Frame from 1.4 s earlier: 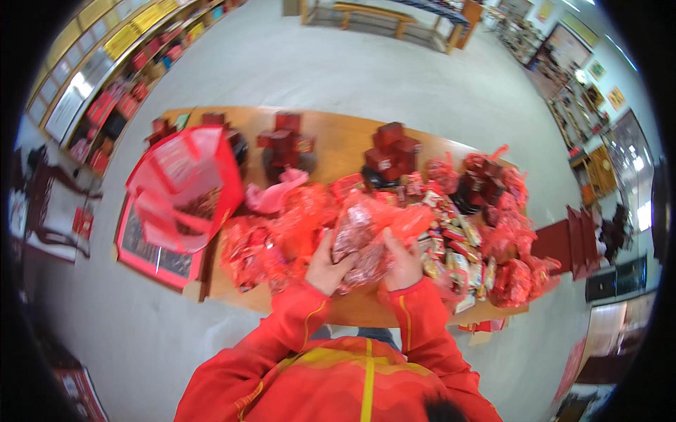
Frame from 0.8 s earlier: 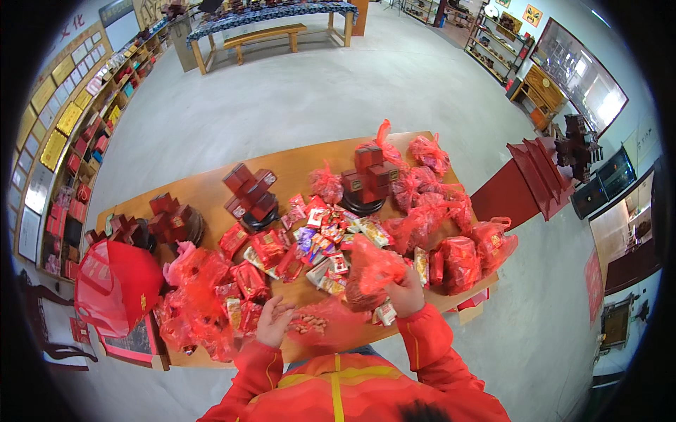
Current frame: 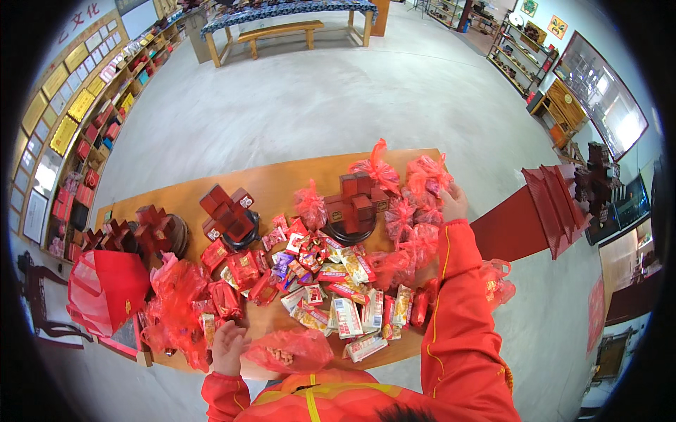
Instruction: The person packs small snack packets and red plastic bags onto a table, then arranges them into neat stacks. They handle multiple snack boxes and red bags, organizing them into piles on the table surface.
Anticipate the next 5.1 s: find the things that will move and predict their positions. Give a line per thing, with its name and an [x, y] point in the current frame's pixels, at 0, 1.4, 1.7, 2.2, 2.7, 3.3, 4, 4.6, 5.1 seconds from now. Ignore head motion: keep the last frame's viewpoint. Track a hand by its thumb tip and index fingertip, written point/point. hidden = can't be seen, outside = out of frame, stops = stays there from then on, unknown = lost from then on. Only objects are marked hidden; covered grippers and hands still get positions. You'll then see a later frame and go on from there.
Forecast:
red bag of dark nuts: [190, 340] [200, 348] [199, 347] [179, 360] [190, 353] [163, 363] [403, 311] [465, 187] [487, 188]
left hand: [239, 338]/[231, 322] [233, 381]/[215, 358] [231, 369]/[212, 351] [177, 368]/[163, 357] [155, 342]/[154, 340] [127, 362]/[130, 360] [247, 350]/[237, 322] [328, 172]/[331, 163] [360, 175]/[363, 170]
right hand: [442, 190]/[447, 181] [202, 348]/[200, 342] [186, 339]/[191, 342] [164, 349]/[158, 341] [219, 382]/[202, 366] [182, 384]/[170, 371] [426, 318]/[419, 302] [490, 178]/[487, 172] [510, 183]/[508, 182]

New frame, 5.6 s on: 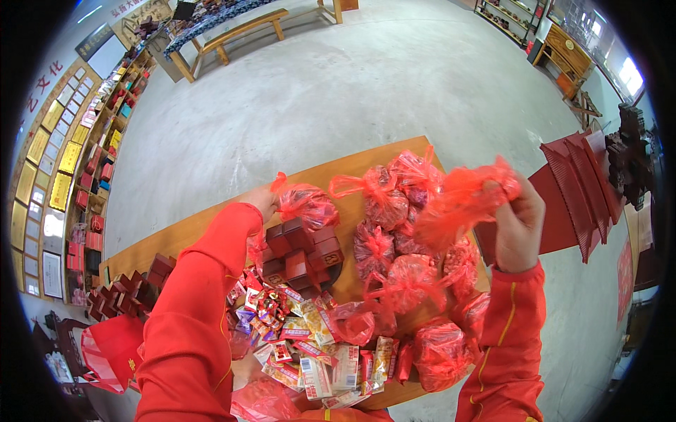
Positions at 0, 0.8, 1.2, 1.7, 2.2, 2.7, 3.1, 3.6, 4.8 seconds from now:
red bag of dark nuts: [459, 206] [352, 191] [350, 174] stops
red bag of mixed wrapped candies: [163, 372] [163, 372] [163, 372] [163, 372] [159, 373] [168, 388] [166, 390] [180, 384] [177, 408]
small dark red wrapped candy: hidden hidden hidden hidden [169, 399] [169, 399] [188, 384] [170, 384] [170, 384]
left hand: [273, 207]/[275, 208] [255, 228]/[257, 202] [130, 354]/[112, 330] [159, 403]/[155, 398] [173, 383]/[169, 379] [190, 406]/[179, 401] [191, 387]/[187, 380] [183, 380]/[167, 373] [156, 402]/[159, 400]
right hand: [491, 191]/[485, 179] [382, 183]/[379, 158] [440, 208]/[440, 168] [293, 402]/[285, 372] outside/[200, 418] [183, 394]/[183, 397] [175, 395]/[170, 389] [178, 406]/[180, 391] outside

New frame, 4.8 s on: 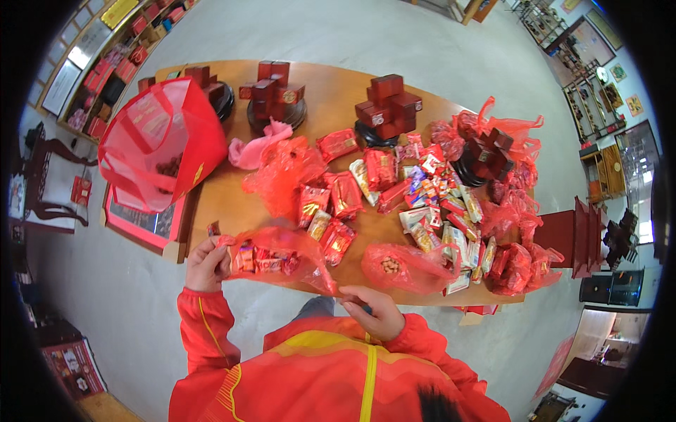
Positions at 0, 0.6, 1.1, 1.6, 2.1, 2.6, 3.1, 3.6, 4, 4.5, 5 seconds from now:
red bag of mixed wrapped candies: [269, 258] [342, 242] [412, 234] [412, 238] [405, 239] [405, 235] [403, 236] [398, 238] [379, 240] [396, 204] [428, 260]
small orange wrapped candy: hidden hidden hidden [464, 187] [379, 241] hidden hidden hidden hidden hidden hidden
orange and purple wrapped candies: [419, 190] [419, 190] [419, 190] [419, 190] [419, 190] [403, 192] [457, 194] [381, 244] hidden hidden hidden
left hand: [219, 244]/[228, 241] [225, 265]/[249, 212] [371, 242]/[370, 226] [373, 248]/[368, 230] [381, 252]/[371, 224] [371, 255]/[360, 224] [375, 261]/[362, 227] [374, 261]/[364, 228] [346, 259]/[346, 238] [387, 178]/[399, 157] [425, 252]/[424, 228]
right hand: [347, 307]/[344, 287] [461, 238]/[462, 225] [434, 200]/[430, 171] [453, 188]/[453, 185] [403, 239]/[396, 226] [409, 204]/[409, 185] [460, 201]/[455, 184] [412, 228]/[438, 188] [405, 208]/[413, 206] [410, 258]/[457, 189] [439, 211]/[427, 204]

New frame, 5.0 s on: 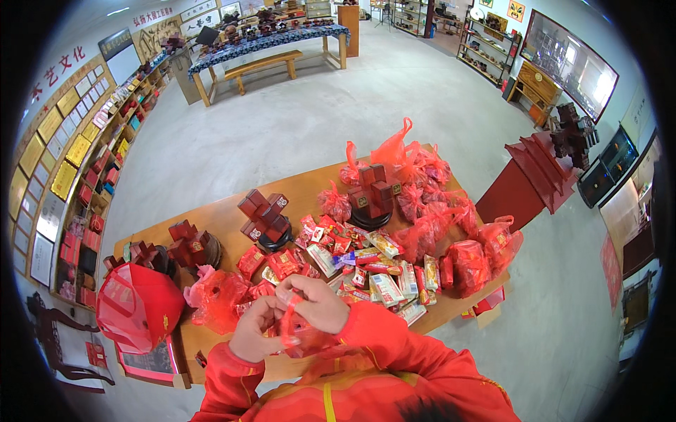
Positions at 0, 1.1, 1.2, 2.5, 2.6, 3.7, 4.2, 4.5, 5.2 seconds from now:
knotted red bag of candies: [431, 166] [431, 166] [431, 166] [431, 166] [431, 166] [431, 166] [426, 169] [445, 146] [355, 166]
red bag of dark nuts: [392, 155] [392, 155] [392, 155] [392, 155] [392, 155] [401, 170] [394, 167] stops
tied red bag of sweets: [353, 172] [353, 172] [353, 172] [353, 172] [353, 172] [353, 172] [360, 178] [345, 177] [310, 186]
red bag of mixed wrapped candies: [299, 329] [290, 331] [291, 334] [308, 187] [301, 186] [279, 192] stops
left hand: [290, 325]/[284, 308] [262, 318]/[263, 308] [269, 319]/[268, 309] [292, 183]/[291, 177] [290, 183]/[290, 177] [397, 180]/[397, 173] [352, 182]/[349, 170] [330, 170]/[325, 170] [292, 187]/[293, 187]
right hand: [280, 294]/[278, 291] [295, 314]/[291, 315] [293, 313]/[290, 319] [415, 242]/[406, 233] [426, 238]/[418, 230] [456, 176]/[455, 170] [436, 177]/[437, 173] [451, 141]/[449, 141] [365, 158]/[361, 157]

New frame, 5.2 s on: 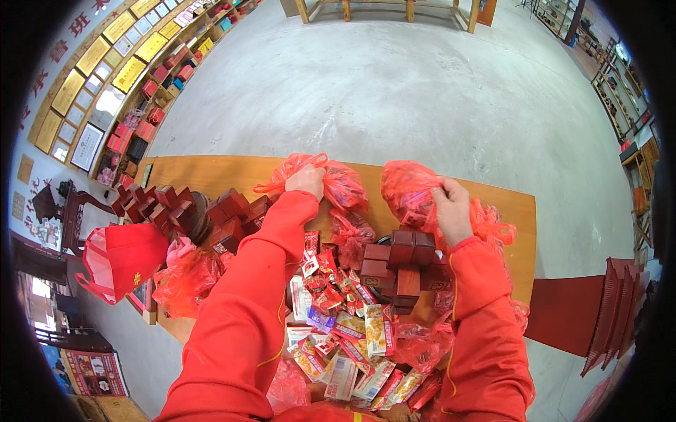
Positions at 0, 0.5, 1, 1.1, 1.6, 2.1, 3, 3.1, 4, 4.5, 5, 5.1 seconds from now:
red bag of peanuts: [287, 386] [287, 386] [287, 386] [287, 386] [287, 386] [287, 386] [287, 386] [287, 386] [267, 386] [285, 379] stops
crumpled red plastic bag: [188, 281] [188, 281] [188, 281] [188, 281] [188, 281] [188, 281] [188, 281] [188, 281] [188, 281] [188, 281] [202, 291] [202, 292]
left hand: [316, 179]/[319, 177] [323, 195]/[324, 170] [329, 252]/[314, 206] [327, 290]/[316, 245] [314, 392]/[316, 362] [311, 396]/[305, 369] [250, 382]/[226, 358] [255, 385]/[231, 358] [217, 381]/[219, 377] [184, 329]/[167, 314] [224, 321]/[222, 312] [226, 331]/[224, 320]
right hand: [432, 189]/[427, 184] [491, 214]/[486, 202] [507, 368]/[519, 350] [476, 376]/[492, 352] [414, 377]/[417, 370] [434, 374]/[450, 353] [335, 412]/[334, 395] [307, 410]/[306, 390] [300, 409]/[295, 403] [303, 414]/[303, 408] [293, 405]/[293, 396] [286, 395]/[283, 384]

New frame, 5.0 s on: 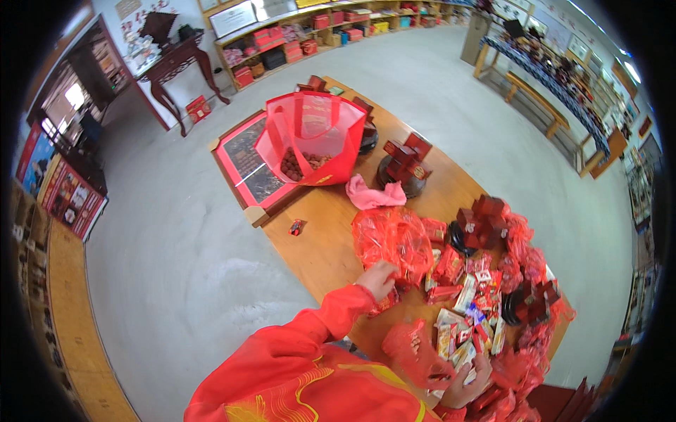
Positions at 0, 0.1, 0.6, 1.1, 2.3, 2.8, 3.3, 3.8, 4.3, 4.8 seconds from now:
red bag of peanuts: [414, 353] [414, 353] [415, 356] [415, 356] [415, 356] [415, 356] [415, 356] [414, 353] [406, 328] [405, 307]
crumpled red plastic bag: [392, 242] [391, 243] [387, 234] [390, 234] [326, 208] [333, 225] stops
yellow and white snack packet: [371, 281] [371, 281] [371, 281] [371, 281] [371, 281] [371, 281] [358, 266] [371, 261] [395, 297] [377, 257]
red snack packet: [376, 258] [376, 258] [376, 258] [376, 258] [376, 258] [376, 258] [354, 249] [365, 241] [373, 248] [383, 258]
left hand: [391, 279]/[395, 270] [389, 289]/[394, 278] [385, 286]/[391, 271] [368, 237]/[374, 227] [296, 244]/[306, 231] [338, 262]/[351, 251] [353, 273]/[354, 264] [367, 257]/[370, 251] [395, 285]/[402, 299] [373, 254]/[372, 249]
right hand: [468, 367]/[479, 356] [468, 357]/[478, 345] [430, 307]/[457, 287] [428, 255]/[433, 253] [302, 243]/[311, 213] [365, 320]/[388, 321] [353, 300]/[375, 287] [436, 372]/[454, 372] [392, 340]/[401, 322] [443, 357]/[464, 346]

